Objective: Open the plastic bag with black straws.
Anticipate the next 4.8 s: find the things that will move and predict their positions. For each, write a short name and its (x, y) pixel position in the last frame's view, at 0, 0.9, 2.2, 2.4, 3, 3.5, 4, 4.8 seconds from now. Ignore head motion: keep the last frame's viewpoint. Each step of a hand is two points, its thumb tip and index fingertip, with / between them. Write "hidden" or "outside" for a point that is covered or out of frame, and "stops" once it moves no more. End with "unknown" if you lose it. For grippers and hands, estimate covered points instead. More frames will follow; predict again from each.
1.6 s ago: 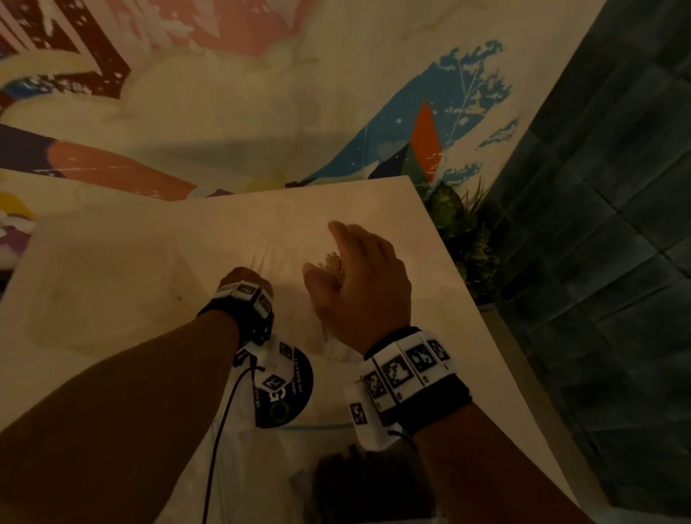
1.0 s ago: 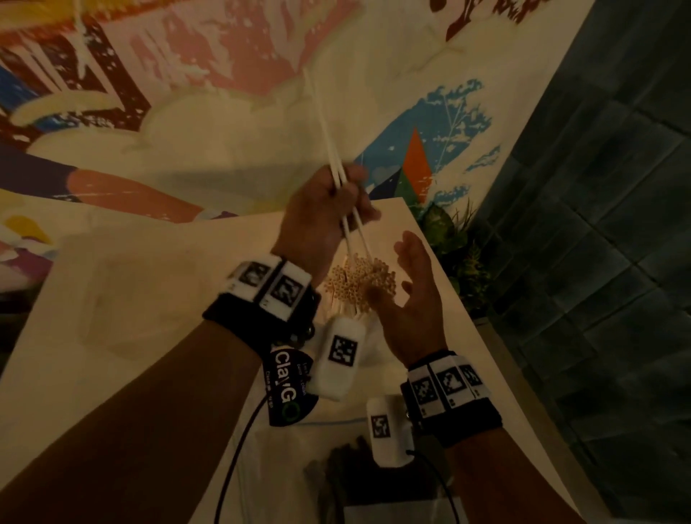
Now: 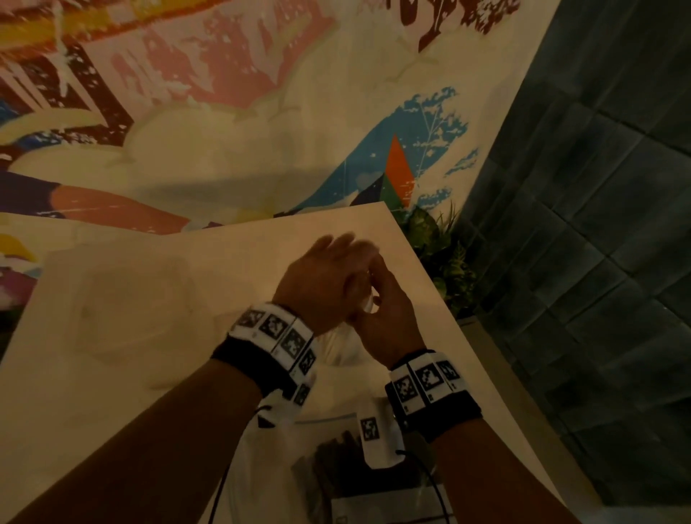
clear zip bag of black straws: (351, 473) (351, 473) outside outside outside outside outside outside
left hand: (363, 265)/(374, 242) (354, 310)/(328, 244) outside outside outside outside outside outside
right hand: (336, 298)/(360, 249) (327, 276)/(332, 255) (420, 421)/(443, 476) outside outside outside outside outside

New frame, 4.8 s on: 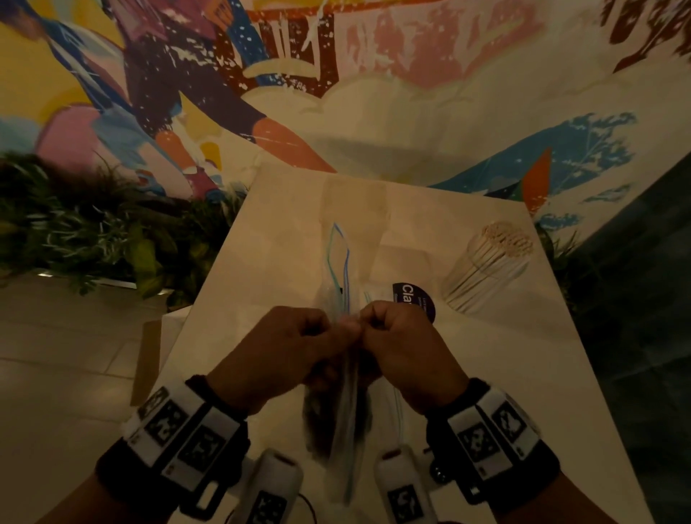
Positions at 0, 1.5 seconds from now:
clear zip bag of black straws: (340, 384) (322, 298)
left hand: (360, 328)/(344, 351) (322, 328)/(285, 293)
right hand: (344, 318)/(348, 336) (461, 367)/(427, 287)

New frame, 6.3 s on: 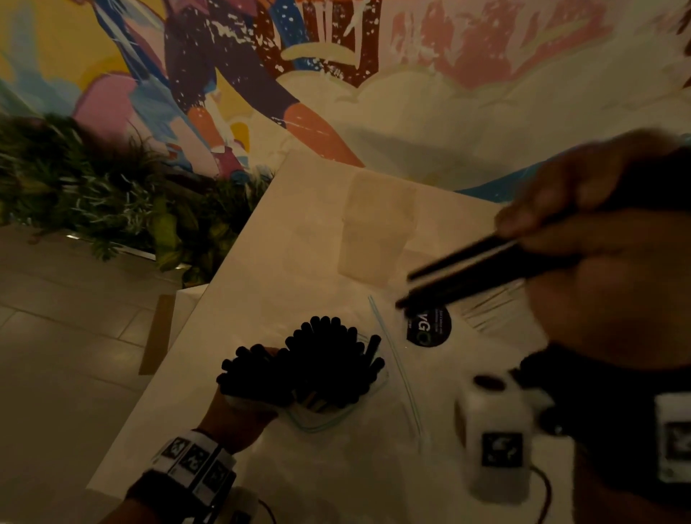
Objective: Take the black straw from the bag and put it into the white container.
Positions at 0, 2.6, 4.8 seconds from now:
clear zip bag of black straws: (313, 376) (326, 368) hidden
bunch of black straws: (529, 257) (398, 235) hidden
bunch of black straws: hidden (390, 351) (423, 189)
left hand: (287, 350)/(293, 344) (324, 383)/(312, 351) unknown
right hand: (526, 241)/(591, 196) (373, 354)/(373, 339) (398, 161)/(421, 164)

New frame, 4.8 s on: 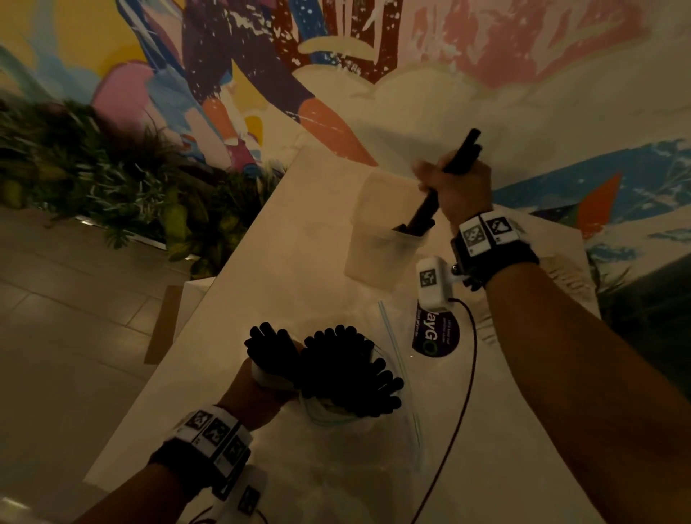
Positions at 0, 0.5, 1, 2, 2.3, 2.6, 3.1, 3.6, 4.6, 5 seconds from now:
clear zip bag of black straws: hidden hidden (329, 366) (328, 379) (327, 383) (324, 380) stops
bunch of black straws: (437, 194) (417, 225) (415, 232) (415, 232) (415, 232) (415, 232) (415, 232) (415, 232) hidden hidden
bunch of black straws: hidden hidden hidden (404, 365) (398, 372) (389, 373) (417, 348) (593, 162) (393, 226) (393, 226)
right hand: (413, 164)/(438, 169) (412, 191)/(424, 211) (430, 250)/(427, 228) (377, 366)/(388, 348) (364, 381)/(380, 367) (368, 376)/(377, 372) (401, 337)/(392, 341) (549, 141)/(602, 122) (424, 171)/(452, 143) (434, 233)/(439, 193)

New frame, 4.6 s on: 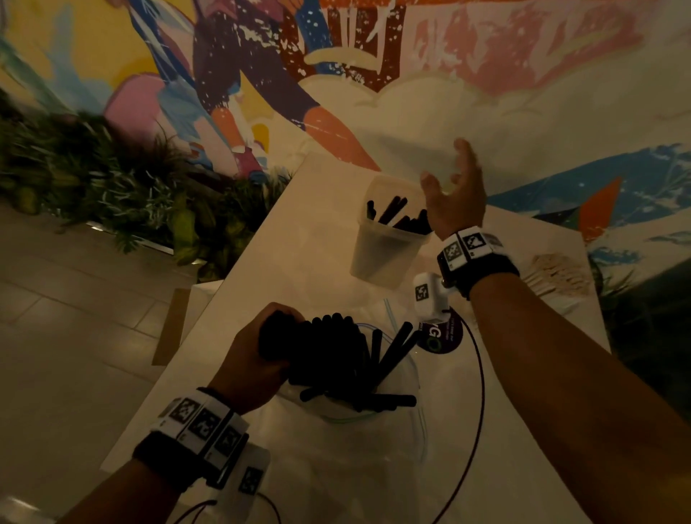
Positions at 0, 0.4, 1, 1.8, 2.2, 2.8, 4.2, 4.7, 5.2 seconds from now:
bunch of black straws: hidden hidden hidden (403, 332) (407, 337) (430, 325) (417, 225) (407, 222) (407, 222)
left hand: (306, 350)/(303, 328) (308, 351)/(304, 325) (319, 360)/(315, 309) (311, 355)/(314, 326) (308, 354)/(311, 325) (306, 355)/(307, 329) (303, 346)/(305, 323) stops
right hand: (426, 172)/(452, 146) (435, 231)/(440, 192) (359, 371)/(403, 305) (382, 326)/(390, 311) (387, 339)/(392, 332) (430, 306)/(442, 289) (425, 172)/(424, 213) (402, 189)/(433, 163) (401, 431)/(435, 325)

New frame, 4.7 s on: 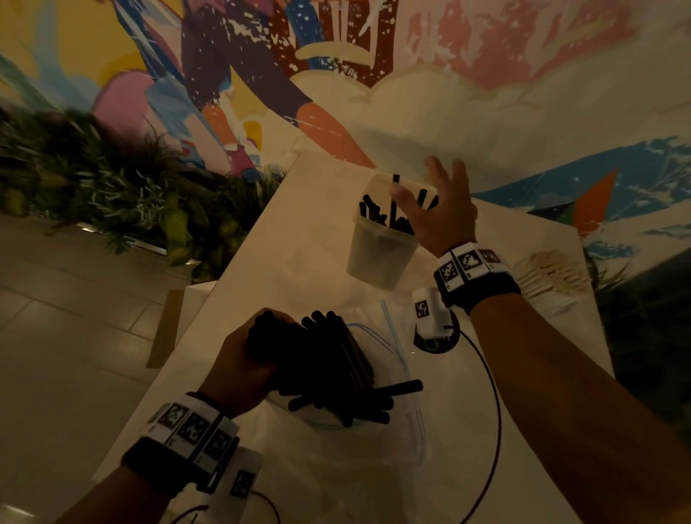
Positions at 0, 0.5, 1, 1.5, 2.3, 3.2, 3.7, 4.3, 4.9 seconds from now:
clear zip bag of black straws: (324, 370) (322, 369) (308, 367) (310, 370) (324, 369) (317, 358) (314, 358) (310, 354) (303, 355)
bunch of black straws: hidden hidden (365, 385) (378, 387) (531, 295) (411, 214) (401, 213) (401, 213) hidden
left hand: (297, 353)/(297, 331) (296, 353)/(298, 329) (290, 353)/(295, 334) (291, 353)/(292, 337) (303, 347)/(299, 329) (291, 328)/(295, 307) (289, 336)/(287, 306) (291, 328)/(289, 309) (296, 353)/(298, 308)
right hand: (396, 188)/(428, 160) (399, 436)/(431, 326) (346, 372)/(344, 345) (349, 381)/(360, 383) (498, 263)/(528, 270) (398, 176)/(430, 195) (389, 191)/(435, 167) (388, 268)/(390, 222) (332, 364)/(344, 323)

